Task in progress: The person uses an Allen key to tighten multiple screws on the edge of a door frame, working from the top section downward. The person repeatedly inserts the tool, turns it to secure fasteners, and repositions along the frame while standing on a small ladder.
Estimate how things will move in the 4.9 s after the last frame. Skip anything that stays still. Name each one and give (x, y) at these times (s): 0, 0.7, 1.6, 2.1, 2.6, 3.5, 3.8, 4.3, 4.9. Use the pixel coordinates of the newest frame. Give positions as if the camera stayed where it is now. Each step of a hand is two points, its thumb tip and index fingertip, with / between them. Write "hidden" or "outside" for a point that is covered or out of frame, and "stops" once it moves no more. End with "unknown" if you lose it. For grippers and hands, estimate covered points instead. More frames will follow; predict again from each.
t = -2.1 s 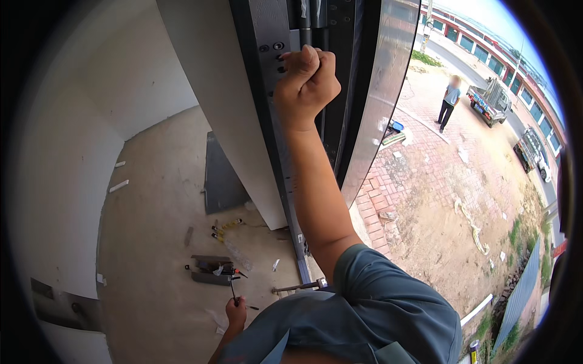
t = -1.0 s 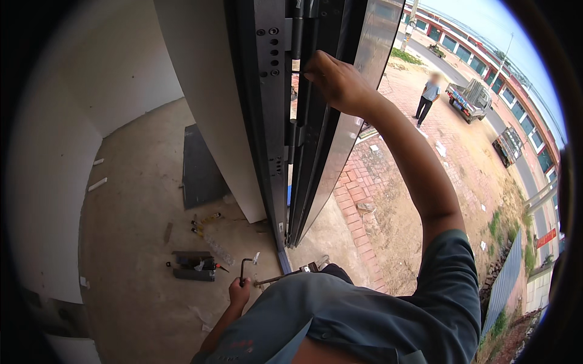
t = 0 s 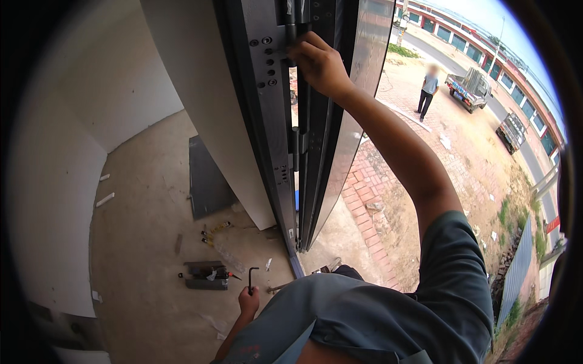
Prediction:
large black Allen key: (251, 280) (247, 280) (211, 33) hidden hidden hidden hidden hidden hidden
small black Allen key: (286, 51) (278, 60) (276, 64) (278, 67) (272, 84) (253, 97) (243, 99) (243, 108) (256, 84)
left hand: (257, 287)/(255, 291) (253, 287)/(251, 290) (273, 53)/(220, 50) (276, 51)/(236, 42) (269, 52)/(230, 39) (264, 51)/(227, 40) (262, 51)/(224, 40) (262, 52)/(225, 43) (274, 50)/(235, 44)
right hand: (296, 55)/(292, 53) (283, 66)/(283, 66) (275, 70)/(295, 86) (282, 76)/(296, 90) (273, 96)/(279, 110) (251, 112)/(258, 122) (244, 113)/(245, 125) (246, 118)/(248, 121) (252, 109)/(261, 112)

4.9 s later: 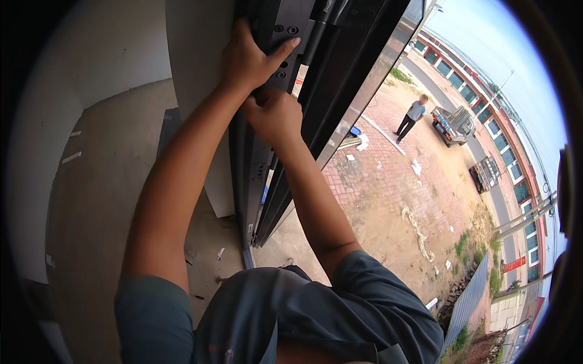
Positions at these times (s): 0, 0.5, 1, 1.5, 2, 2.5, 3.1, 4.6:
large black Allen key: hidden hidden hidden hidden hidden (238, 107) (263, 122) (280, 113)
small black Allen key: (263, 74) (283, 57) (284, 54) stops
left hand: (295, 44)/(255, 24) (294, 37)/(257, 26) (290, 34)/(256, 28) (283, 31)/(255, 23) (275, 32)/(251, 25) (255, 102)/(244, 106) (259, 103)/(247, 114) (276, 105)/(265, 113)
right hand: (251, 99)/(258, 105) (253, 93)/(271, 87) (256, 93)/(270, 85) (263, 84)/(268, 78) (272, 60)/(271, 70) (277, 58)/(276, 71) (275, 62)/(280, 75) (280, 63)/(287, 65)

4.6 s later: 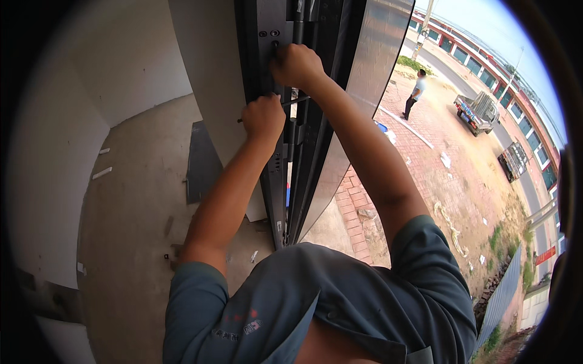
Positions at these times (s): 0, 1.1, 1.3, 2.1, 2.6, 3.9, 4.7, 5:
large black Allen key: (284, 105) (274, 103) (274, 101) (308, 222) (311, 223) (263, 33) (261, 39) (260, 40)
small black Allen key: (276, 52) (274, 46) (269, 45) (317, 186) (316, 194) (299, 86) stops
left hand: (280, 98)/(272, 107) (270, 97)/(264, 105) (272, 98)/(266, 103) (305, 216)/(298, 216) (310, 228)/(308, 223) (265, 38)/(253, 39) (261, 38)/(247, 37) (261, 38)/(247, 37)
right hand: (274, 62)/(282, 63) (271, 50)/(276, 49) (264, 54)/(270, 51) (314, 189)/(314, 189) (317, 195)/(316, 203) (300, 91)/(301, 93) stops

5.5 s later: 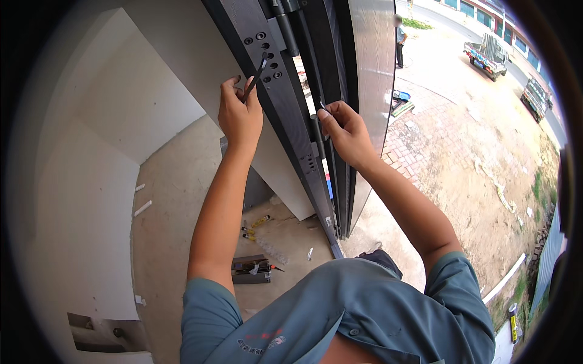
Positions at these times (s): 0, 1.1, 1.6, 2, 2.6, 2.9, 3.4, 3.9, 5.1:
large black Allen key: (254, 80) (284, 184) (301, 223) (302, 229) (286, 205) (248, 134) (259, 70) (249, 62) (256, 69)
small black Allen key: (322, 106) (291, 65) (283, 71) (280, 72) (276, 69) (272, 72) (275, 65) (279, 65) (275, 57)
left hand: (256, 82)/(241, 83) (288, 181)/(297, 184) (306, 223)/(314, 226) (307, 229)/(314, 232) (292, 205)/(298, 209) (265, 132)/(257, 148) (273, 75)/(241, 96) (276, 69)/(237, 82) (277, 68)/(245, 82)
right hand: (320, 111)/(322, 119) (296, 67)/(293, 62) (291, 74)/(294, 73) (288, 78)/(289, 77) (286, 71)/(288, 69) (283, 76)/(283, 73) (285, 67)/(287, 63) (285, 68)/(289, 65) (281, 62)/(291, 53)

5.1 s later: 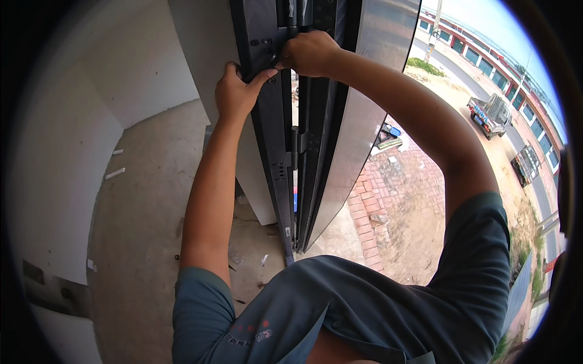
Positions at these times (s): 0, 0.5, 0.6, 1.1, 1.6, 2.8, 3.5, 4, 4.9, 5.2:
small black Allen key: (278, 63) (276, 61) (276, 61) (279, 56) (283, 45) (293, 61) (281, 89) (279, 89) (286, 86) (288, 88)
right hand: (282, 68)/(295, 63) (279, 67)/(300, 56) (278, 66)/(299, 55) (277, 58)/(290, 40) (298, 30)/(294, 20) (315, 55)/(314, 51) (278, 105)/(290, 104) (276, 104)/(290, 105) (290, 95)/(299, 102) (300, 106)/(300, 99)

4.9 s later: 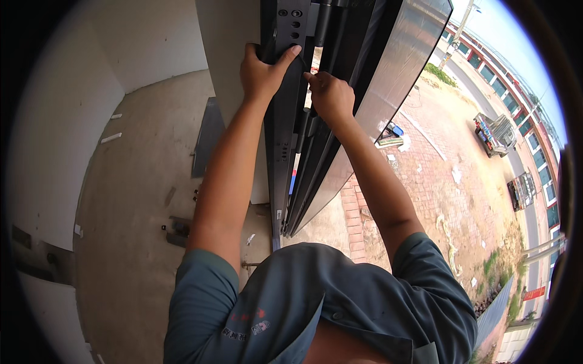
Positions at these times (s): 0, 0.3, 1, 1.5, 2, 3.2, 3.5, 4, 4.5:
large black Allen key: (271, 47) (268, 45) (269, 45) (268, 45) (271, 53) (265, 50) (250, 49) (242, 52) (250, 53)
small black Allen key: (304, 66) (306, 68) (312, 67) (311, 63) (305, 58) (299, 57) (289, 53) stops
left hand: (299, 50)/(267, 48) (299, 50)/(269, 51) (299, 50)/(270, 51) (299, 50)/(269, 54) (292, 48)/(267, 55) (277, 45)/(263, 57) (269, 42)/(256, 52) (259, 44)/(249, 47) (268, 44)/(255, 52)
right hand: (307, 75)/(315, 84) (316, 89)/(317, 81) (330, 93)/(321, 73) (330, 85)/(324, 69) (313, 69)/(312, 62) (312, 78)/(310, 66) (297, 67)/(301, 62) (291, 63)/(299, 63) (290, 61)/(298, 66)

